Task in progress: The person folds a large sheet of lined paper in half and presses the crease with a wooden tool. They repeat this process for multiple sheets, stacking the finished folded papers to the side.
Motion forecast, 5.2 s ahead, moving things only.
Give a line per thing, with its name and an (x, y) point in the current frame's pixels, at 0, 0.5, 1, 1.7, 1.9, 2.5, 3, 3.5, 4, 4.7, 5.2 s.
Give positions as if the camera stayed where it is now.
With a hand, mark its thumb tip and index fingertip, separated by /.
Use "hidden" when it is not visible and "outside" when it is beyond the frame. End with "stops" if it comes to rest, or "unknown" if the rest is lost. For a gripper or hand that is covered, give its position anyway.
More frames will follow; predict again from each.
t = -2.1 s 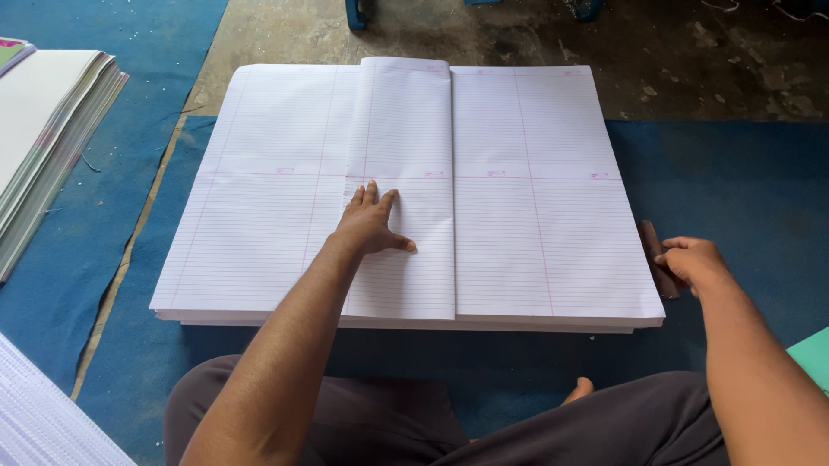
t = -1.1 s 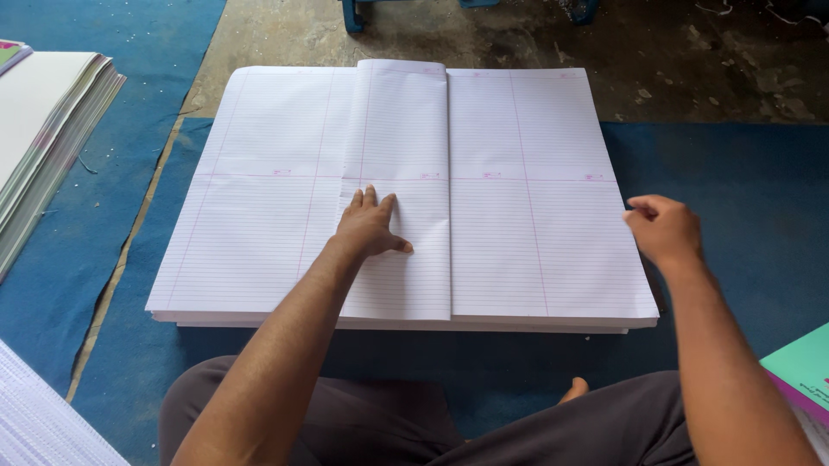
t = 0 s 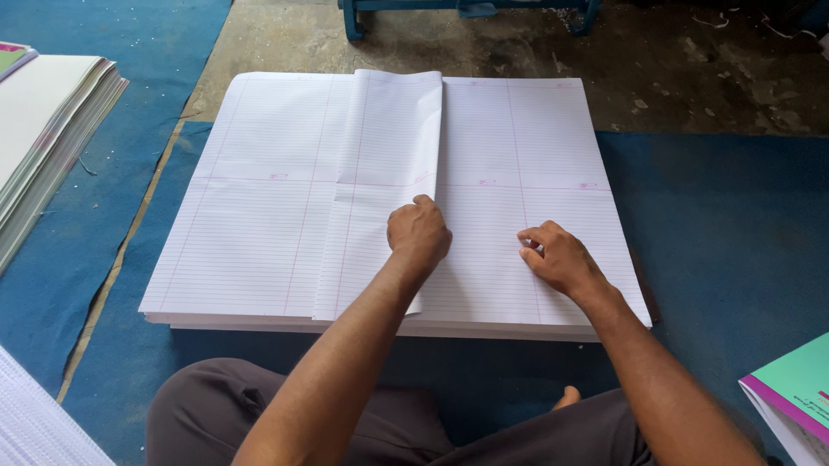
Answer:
narrow folded bundle of lined paper: (386, 194) (399, 183) (448, 161) (438, 180) (430, 187) (429, 198) (426, 199) (363, 194) (207, 187) outside outside
left hand: (431, 229)/(415, 196) (422, 196)/(425, 196) (453, 163)/(455, 159) (411, 191)/(418, 179) (397, 205)/(402, 195) (398, 234)/(374, 219) (382, 235)/(368, 203) (316, 232)/(299, 198) (135, 240)/(111, 201) outside outside
right hand: (523, 251)/(522, 239) (510, 249)/(509, 236) (501, 231)/(499, 238) (491, 235)/(485, 246) (483, 247)/(488, 242) (477, 257)/(484, 242) (466, 259)/(471, 222) (423, 262)/(423, 212) (296, 264)/(291, 196) outside outside

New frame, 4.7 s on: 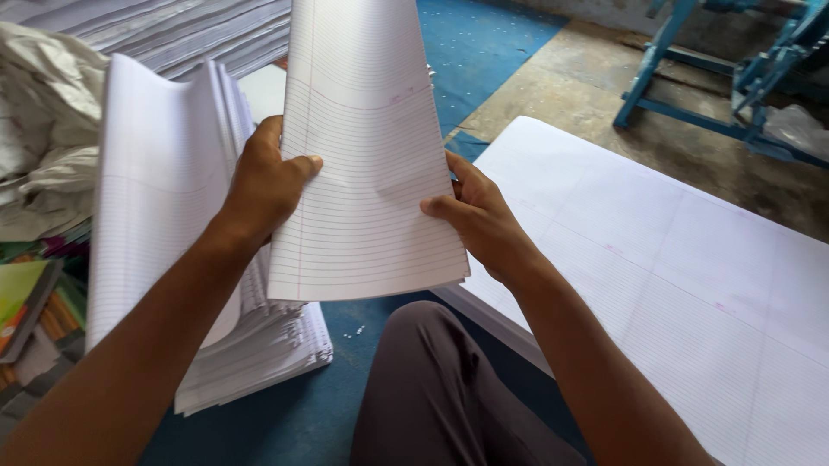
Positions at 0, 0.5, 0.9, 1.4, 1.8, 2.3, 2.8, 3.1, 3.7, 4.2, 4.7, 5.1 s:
narrow folded bundle of lined paper: (363, 136) (229, 147) (147, 173) (155, 192) (164, 198) (164, 194) (185, 195) (185, 195) (185, 195) hidden hidden hidden
left hand: (318, 157)/(303, 128) (177, 164)/(166, 138) (100, 195)/(87, 168) (111, 223)/(84, 197) (128, 228)/(93, 203) (141, 209)/(108, 182) (287, 173)/(279, 170) (384, 178)/(374, 167) (534, 221)/(524, 213) (596, 283)/(588, 275) (677, 346)/(669, 334) (723, 389)/(720, 374)
right hand: (428, 204)/(428, 157) (291, 203)/(303, 163) (210, 228)/(230, 186) (210, 264)/(237, 220) (216, 269)/(234, 222) (238, 226)/(263, 197) (361, 195)/(379, 179) (436, 193)/(449, 182) (570, 234)/(582, 228) (646, 299)/(652, 300) (751, 372)/(758, 370) outside

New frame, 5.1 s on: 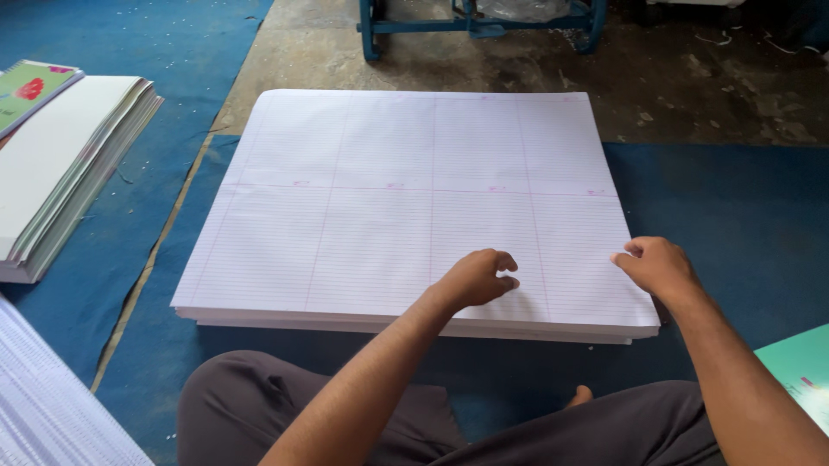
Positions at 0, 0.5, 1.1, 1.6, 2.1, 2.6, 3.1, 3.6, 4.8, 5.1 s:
left hand: (514, 283)/(512, 269) (553, 292)/(553, 276) (574, 279)/(574, 267) (577, 280)/(574, 270) (573, 281)/(572, 277) (590, 247)/(576, 233) (567, 208)/(559, 219) (534, 188)/(542, 198) (512, 166)/(530, 184) (512, 167)/(532, 183)
right hand: (614, 258)/(629, 249) (627, 281)/(636, 277) (627, 282)/(638, 278) (628, 281)/(641, 272) (636, 273)/(637, 284) (642, 301)/(649, 313) (621, 284)/(638, 306) (564, 299)/(580, 305) (610, 323)/(645, 332) (610, 319)/(644, 327)

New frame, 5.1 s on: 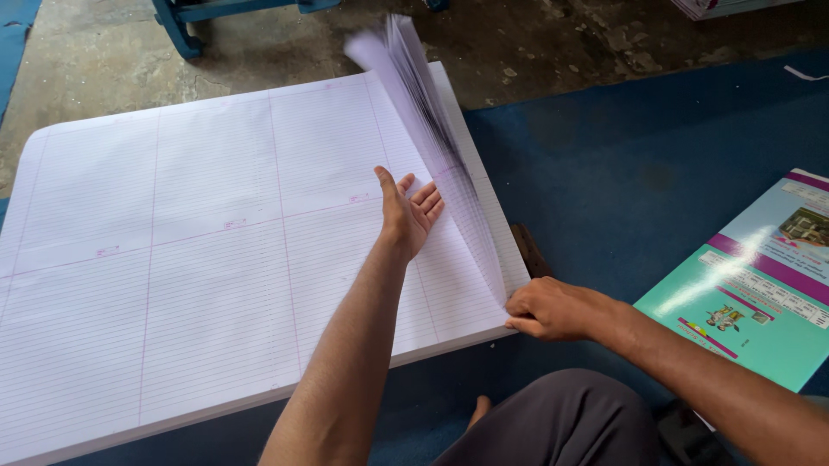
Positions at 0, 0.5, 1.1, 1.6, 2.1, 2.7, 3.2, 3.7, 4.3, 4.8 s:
left hand: (379, 173)/(410, 180) (431, 169)/(423, 178) (453, 181)/(424, 177) (453, 184)/(423, 169) (456, 200)/(449, 173) (461, 184)/(457, 184) (456, 186)/(458, 184) (453, 198)/(438, 165) (460, 187)/(461, 189) (456, 190)/(461, 197)

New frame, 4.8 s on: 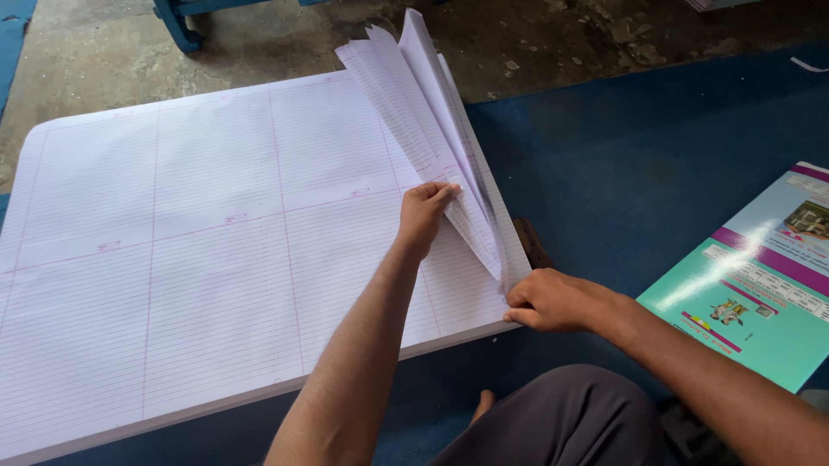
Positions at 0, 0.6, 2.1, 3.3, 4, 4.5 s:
left hand: (457, 186)/(462, 193) (450, 182)/(454, 195) (436, 171)/(440, 172) (411, 174)/(404, 186) (388, 178)/(387, 190) (330, 200)/(328, 207)
right hand: (505, 318)/(530, 324) (487, 244)/(520, 254) (502, 218)/(506, 226) (427, 229)/(437, 238) (419, 218)/(437, 235) (539, 248)/(548, 240)

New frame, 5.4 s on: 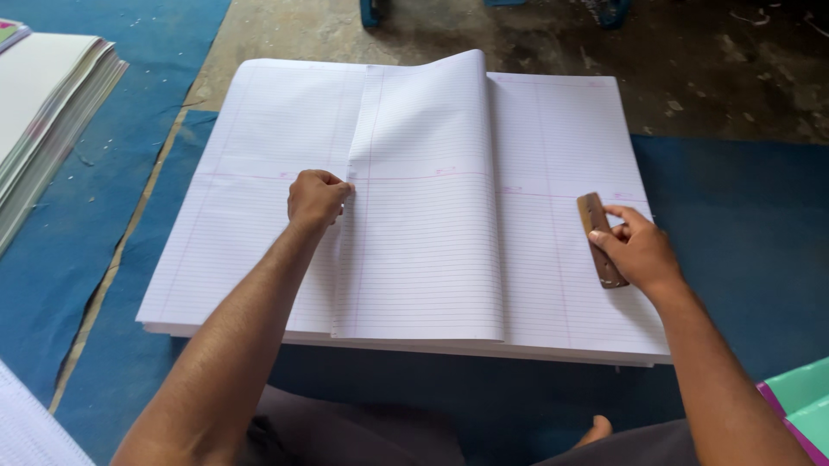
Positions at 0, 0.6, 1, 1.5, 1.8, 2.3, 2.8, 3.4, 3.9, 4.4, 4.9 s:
bunch of large lined paper sheets: (421, 194) (373, 196) (354, 186) (329, 183) (327, 184) stops
left hand: (351, 187)/(344, 194) (274, 193)/(266, 199) (247, 184)/(239, 189) (222, 173)/(213, 176) (216, 172)/(206, 176) (203, 168)/(198, 174) (208, 175)/(199, 179) (205, 176)/(201, 180) (265, 199)/(217, 195) (295, 200)/(309, 181) (333, 226)/(301, 178)
right hand: (593, 237)/(605, 210) (539, 233)/(552, 212) (443, 204)/(468, 181) (405, 207)/(438, 178) (399, 208)/(432, 177) (401, 210)/(424, 175) (401, 201)/(422, 175) (405, 202)/(430, 166) unknown

